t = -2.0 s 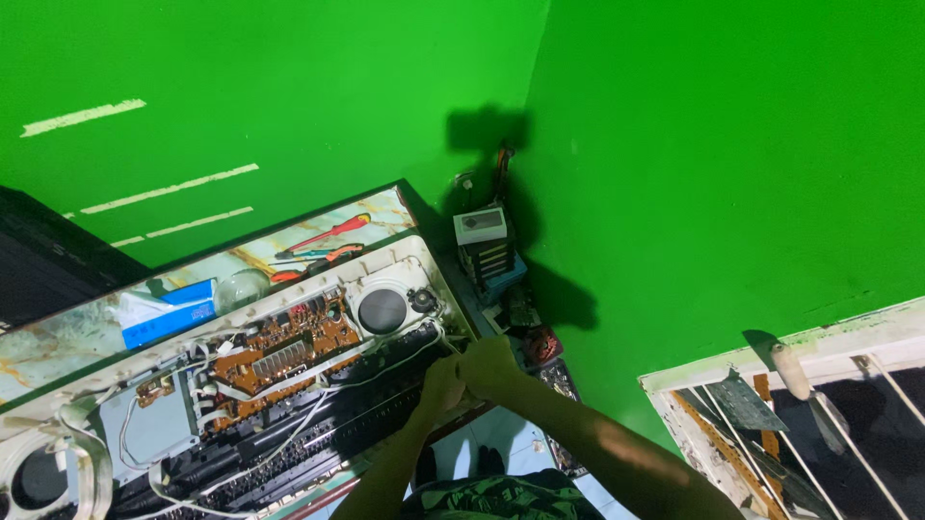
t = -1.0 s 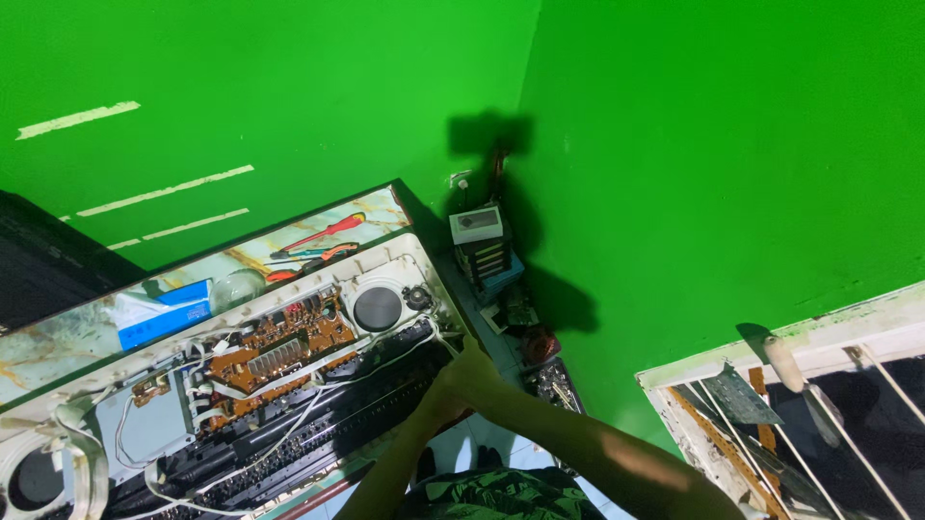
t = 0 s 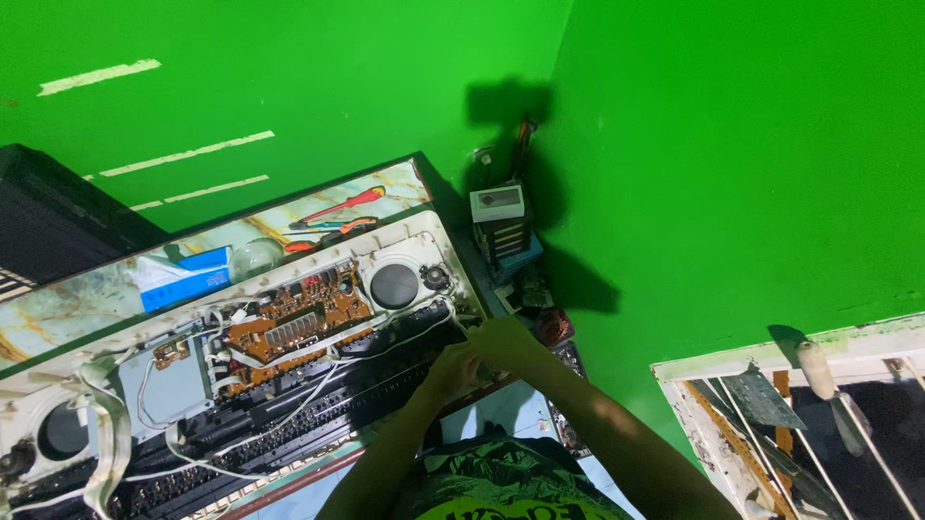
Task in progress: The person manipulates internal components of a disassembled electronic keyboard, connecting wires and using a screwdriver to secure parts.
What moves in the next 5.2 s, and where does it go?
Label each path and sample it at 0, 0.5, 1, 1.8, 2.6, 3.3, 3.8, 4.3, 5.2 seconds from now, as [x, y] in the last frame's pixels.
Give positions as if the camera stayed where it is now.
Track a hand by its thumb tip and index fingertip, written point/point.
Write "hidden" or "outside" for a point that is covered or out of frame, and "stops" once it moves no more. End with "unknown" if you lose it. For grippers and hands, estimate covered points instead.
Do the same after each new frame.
left hand: [486, 368]/[489, 351] [486, 363]/[486, 345] [485, 362]/[486, 348] [476, 360]/[479, 349] [480, 349]/[481, 340] [489, 357]/[491, 337] [475, 345]/[476, 342] [475, 343]/[477, 336] [478, 353]/[483, 344]
right hand: [483, 350]/[481, 340] [473, 344]/[482, 344] [475, 347]/[479, 341] [472, 341]/[475, 335] [489, 339]/[491, 330] [489, 335]/[498, 329] [485, 353]/[489, 349] [475, 344]/[476, 339] [474, 328]/[490, 329]

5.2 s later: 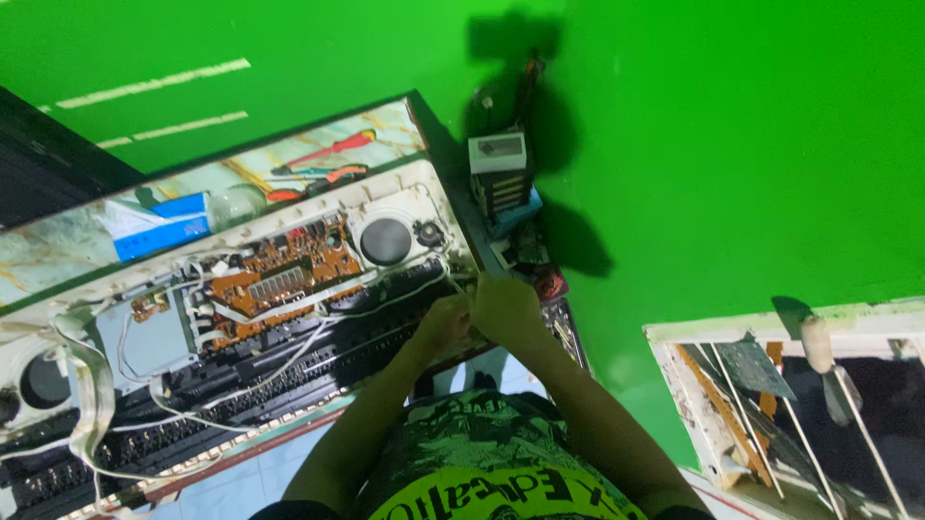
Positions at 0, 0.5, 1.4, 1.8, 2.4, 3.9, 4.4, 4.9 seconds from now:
small green circuit board with white wires: hidden [477, 323] [467, 317] [462, 314] [459, 311] [467, 294] stops
left hand: [473, 312]/[479, 303] [480, 310]/[484, 301] [482, 320]/[481, 313] [477, 314]/[477, 303] [472, 308]/[473, 302] [484, 297]/[488, 288] [481, 303]/[484, 294] [482, 307]/[485, 296]
right hand: [469, 288]/[486, 289] [484, 292]/[500, 294] [467, 313]/[471, 299] [466, 306]/[475, 301] [466, 304]/[479, 300] [491, 293]/[493, 284] [487, 288]/[502, 293] [489, 303]/[490, 292]

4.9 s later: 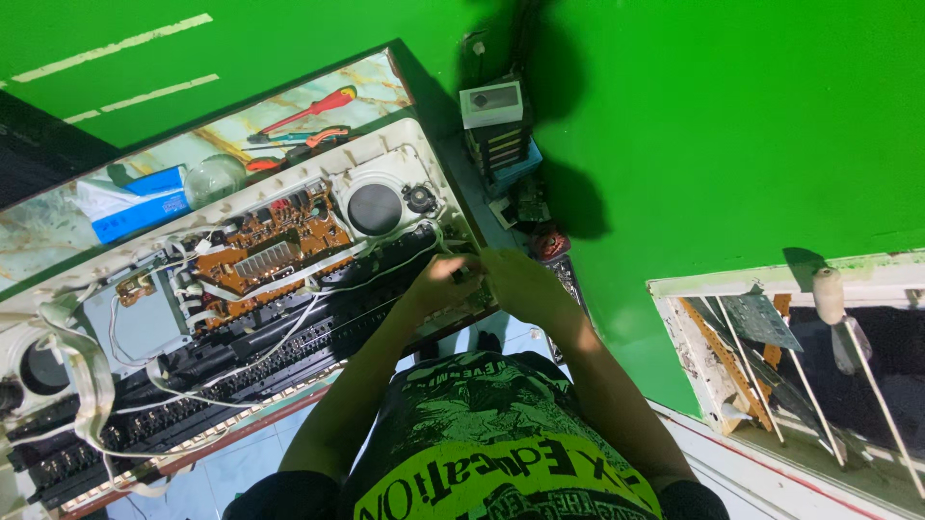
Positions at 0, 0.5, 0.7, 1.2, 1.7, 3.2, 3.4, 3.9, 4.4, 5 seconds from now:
small green circuit board with white wires: [465, 273] [473, 288] [475, 286] [473, 285] [476, 286] hidden hidden hidden [472, 296] [466, 293]
left hand: [479, 281]/[483, 269] [465, 273]/[470, 266] [466, 273]/[471, 267] [466, 272]/[472, 263] [467, 274]/[468, 266] [471, 280]/[469, 270] [469, 281]/[467, 271] [460, 281]/[461, 273] stops
right hand: [486, 278]/[487, 266] [492, 281]/[487, 270] [496, 294]/[488, 269] [496, 285]/[485, 269] [497, 284]/[502, 283] [463, 299]/[470, 297] [458, 307]/[465, 303] [480, 316]/[483, 310] [492, 311]/[501, 307] [475, 333]/[485, 326]

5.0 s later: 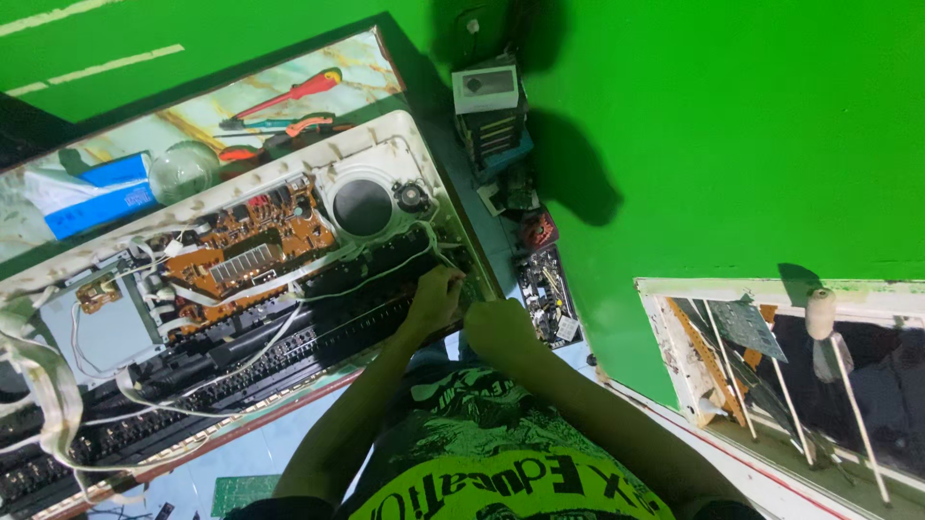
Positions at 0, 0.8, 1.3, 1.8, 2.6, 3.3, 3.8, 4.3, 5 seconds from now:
left hand: [460, 283]/[462, 277] [460, 282]/[462, 276] [460, 281]/[462, 275] [457, 286]/[458, 278] [458, 286]/[458, 279] [453, 283]/[454, 278] [456, 296]/[461, 283] [464, 304]/[471, 296] [459, 278]/[459, 276]
right hand: [476, 337]/[486, 331] [488, 313]/[498, 319] [481, 309]/[490, 310] [479, 307]/[487, 305] [452, 330]/[457, 325] [483, 307]/[485, 299] [476, 313]/[471, 302] [494, 317]/[496, 310] [475, 312]/[480, 307]

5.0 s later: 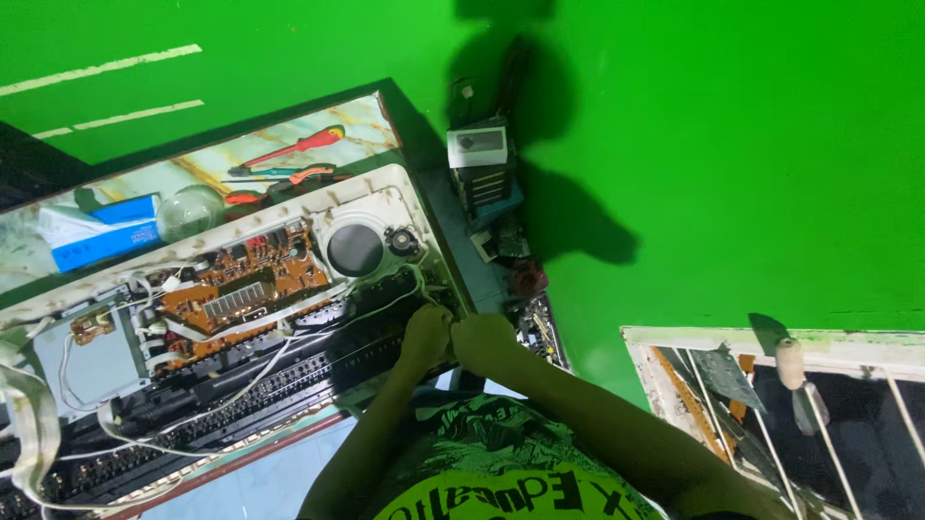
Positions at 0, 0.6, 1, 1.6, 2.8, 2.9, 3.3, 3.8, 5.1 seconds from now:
left hand: [447, 318]/[448, 316] [450, 323]/[451, 313] [452, 333]/[456, 324] [444, 318]/[450, 310] [441, 319]/[446, 310] [441, 322]/[446, 312] [445, 324]/[448, 313] [440, 325]/[447, 316] [448, 341]/[450, 328]
right hand: [462, 349]/[468, 344] [461, 347]/[469, 343] [471, 334]/[478, 327] [460, 352]/[467, 348] [464, 348]/[460, 337] [466, 342]/[463, 335] [460, 347]/[467, 347] [459, 344]/[461, 337] [454, 350]/[462, 345]

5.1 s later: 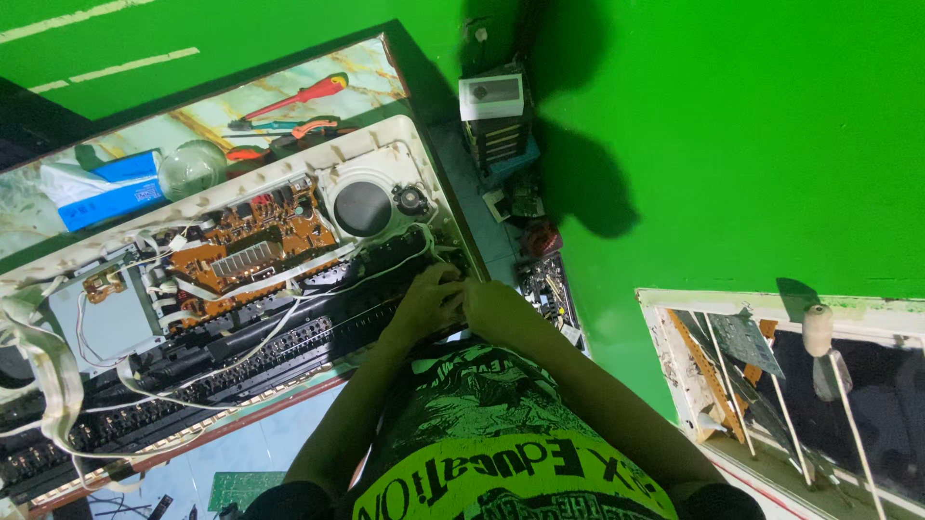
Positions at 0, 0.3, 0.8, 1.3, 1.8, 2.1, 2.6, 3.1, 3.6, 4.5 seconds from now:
left hand: [462, 300]/[464, 286] [470, 313]/[474, 296] [476, 314]/[475, 298] [465, 293]/[461, 291] [470, 296]/[475, 280] [468, 307]/[474, 287] [465, 297]/[468, 282] [472, 310]/[475, 296] [465, 289]/[465, 279] [459, 284]/[459, 280]
right hand: [468, 309]/[476, 304] [469, 320]/[468, 312] [468, 311]/[463, 295] [467, 284]/[486, 286] [476, 290]/[481, 282] [450, 289]/[460, 283] [463, 292]/[479, 289] [472, 296]/[463, 284] [461, 285]/[482, 284] [447, 267]/[464, 294]

